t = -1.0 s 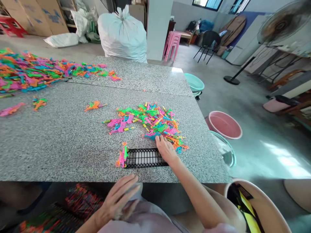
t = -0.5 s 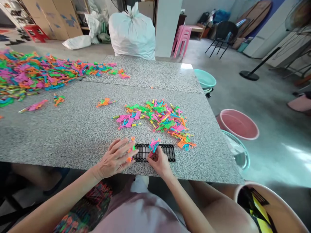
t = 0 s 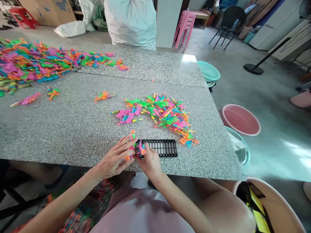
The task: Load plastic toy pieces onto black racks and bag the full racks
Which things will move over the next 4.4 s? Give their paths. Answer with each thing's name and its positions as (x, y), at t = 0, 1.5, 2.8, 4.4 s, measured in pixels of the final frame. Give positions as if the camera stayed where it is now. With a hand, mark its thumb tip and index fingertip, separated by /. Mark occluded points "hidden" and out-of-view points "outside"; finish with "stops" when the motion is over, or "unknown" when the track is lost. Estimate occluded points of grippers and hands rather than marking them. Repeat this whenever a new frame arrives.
orange and blue toy gun: (188, 140) (197, 148) (192, 148) (137, 141)
left hand: (131, 157)/(136, 155) (138, 153)/(146, 145) (136, 150)/(144, 146) (133, 152)/(141, 145)
right hand: (137, 156)/(139, 151) (202, 147)/(199, 146) (178, 150)/(180, 149) (192, 138)/(187, 135)

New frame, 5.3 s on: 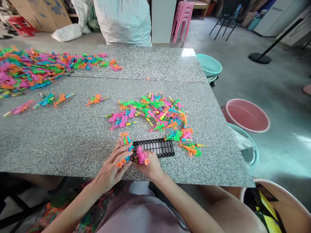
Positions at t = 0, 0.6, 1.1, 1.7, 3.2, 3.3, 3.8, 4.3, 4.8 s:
pink toy gun: (141, 155) (133, 153) (131, 153) (131, 153) (131, 153) (131, 153) (131, 153) hidden hidden
green and blue toy gun: (175, 135) (175, 135) (175, 133) (152, 143) (132, 136) (132, 136) (132, 136) (132, 136) hidden
green and orange toy gun: (192, 150) (192, 150) (192, 150) (192, 150) (145, 159) (143, 154) (148, 146) (134, 154) (134, 153)
pink and orange toy gun: (187, 134) (187, 134) (187, 134) (187, 134) (187, 134) (187, 134) (187, 134) (187, 134) (181, 150)
left hand: (128, 160)/(134, 154) (130, 161)/(134, 150) (135, 157)/(135, 152) (127, 160)/(135, 156) (133, 158)/(135, 151) (132, 157)/(135, 151) (132, 157)/(135, 151) (136, 158)/(137, 149) (132, 161)/(134, 151)
right hand: (135, 162)/(135, 162) (136, 158)/(134, 158) (184, 143)/(183, 137) (146, 144)/(147, 140) (139, 156)/(137, 150) (141, 155)/(138, 151) (138, 154)/(141, 151) (145, 155)/(141, 149) (189, 145)/(181, 143)

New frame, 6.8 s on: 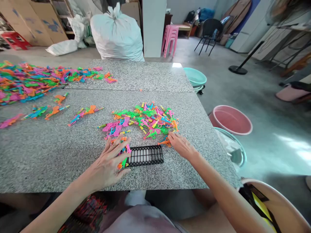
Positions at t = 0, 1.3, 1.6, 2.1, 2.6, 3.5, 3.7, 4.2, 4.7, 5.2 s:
orange and blue toy gun: (166, 142) (133, 158) (128, 158) (126, 160) (131, 164) (124, 162) stops
pink and green toy gun: (153, 133) (153, 133) (153, 133) (153, 133) (153, 133) (151, 133) (141, 145) (127, 147) stops
blue and orange toy gun: hidden hidden hidden hidden hidden hidden hidden hidden (170, 132) (168, 124)
right hand: (171, 140)/(168, 140) (134, 167)/(132, 163) (134, 166)/(131, 162) (133, 165)/(130, 162) (133, 167)/(132, 167) (153, 128)/(149, 130) (140, 144)/(137, 143) (128, 148)/(125, 149) (171, 138)/(169, 133) (170, 130)/(170, 128)

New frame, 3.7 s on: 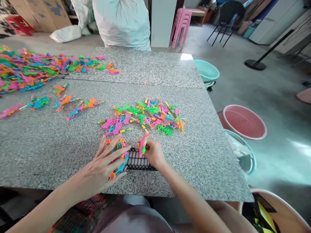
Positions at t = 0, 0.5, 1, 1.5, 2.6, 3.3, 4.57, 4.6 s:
pink and green toy gun: (143, 146) (128, 147) (127, 146) (127, 146) (127, 146) (127, 146) hidden hidden
blue and orange toy gun: hidden hidden (175, 133) (174, 124) (144, 169) (137, 163) (128, 161) (128, 161)
right hand: (142, 144)/(139, 143) (129, 148)/(125, 148) (176, 140)/(174, 134) (176, 131)/(176, 128) (135, 167)/(135, 165) (131, 165)/(133, 164) (181, 133)/(177, 134) (179, 134)/(175, 135)

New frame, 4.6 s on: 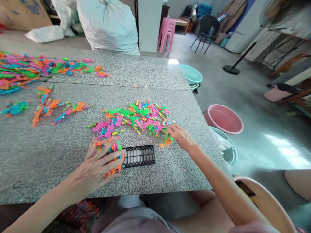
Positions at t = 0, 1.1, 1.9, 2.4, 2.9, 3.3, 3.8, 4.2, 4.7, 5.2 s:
orange and green toy gun: (167, 140) (119, 149) hidden hidden hidden hidden hidden hidden hidden hidden
pink and blue toy gun: hidden (162, 120) (124, 161) (121, 159) hidden hidden hidden hidden hidden hidden
green toy gun with yellow tip: hidden (152, 131) (152, 131) (156, 131) (177, 141) (138, 153) (127, 152) (128, 153) (128, 153) hidden
pink and green toy gun with dark tip: hidden hidden (164, 127) (164, 127) (164, 127) (164, 127) (164, 127) (174, 135) (138, 164) (127, 162)
left hand: (119, 168)/(126, 162) (118, 168)/(123, 160) (119, 166)/(126, 157) (119, 163)/(125, 158) (121, 171)/(132, 169) (124, 173)/(131, 170) (127, 176)/(131, 167) (125, 172)/(132, 167) (126, 172)/(132, 167) (124, 169)/(133, 163)
right hand: (169, 132)/(165, 134) (166, 123)/(162, 124) (126, 164)/(124, 164) (168, 133)/(163, 128) (191, 144)/(188, 146) (132, 153)/(130, 152) (133, 151)/(129, 147) (183, 139)/(180, 139) (133, 171)/(132, 172) (147, 139)/(145, 130)

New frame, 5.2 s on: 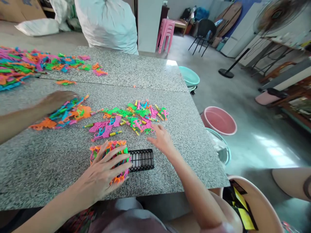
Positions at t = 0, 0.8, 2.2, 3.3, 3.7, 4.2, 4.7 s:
pink and green toy gun: (147, 127) (166, 138) (135, 163) hidden hidden hidden hidden
green and pink toy gun: hidden (151, 138) (147, 136) (149, 175) (143, 175) (153, 168) (137, 177)
left hand: (123, 172)/(133, 166) (127, 182)/(135, 178) (134, 190)/(141, 172) (132, 182)/(139, 175) (131, 181)/(138, 176) (132, 181)/(140, 174) (132, 186)/(142, 171)
right hand: (146, 142)/(144, 133) (177, 140)/(172, 142) (147, 135)/(143, 134) (139, 179)/(140, 176) (140, 177)/(136, 173) (142, 176)/(145, 179) (136, 180)/(134, 176)

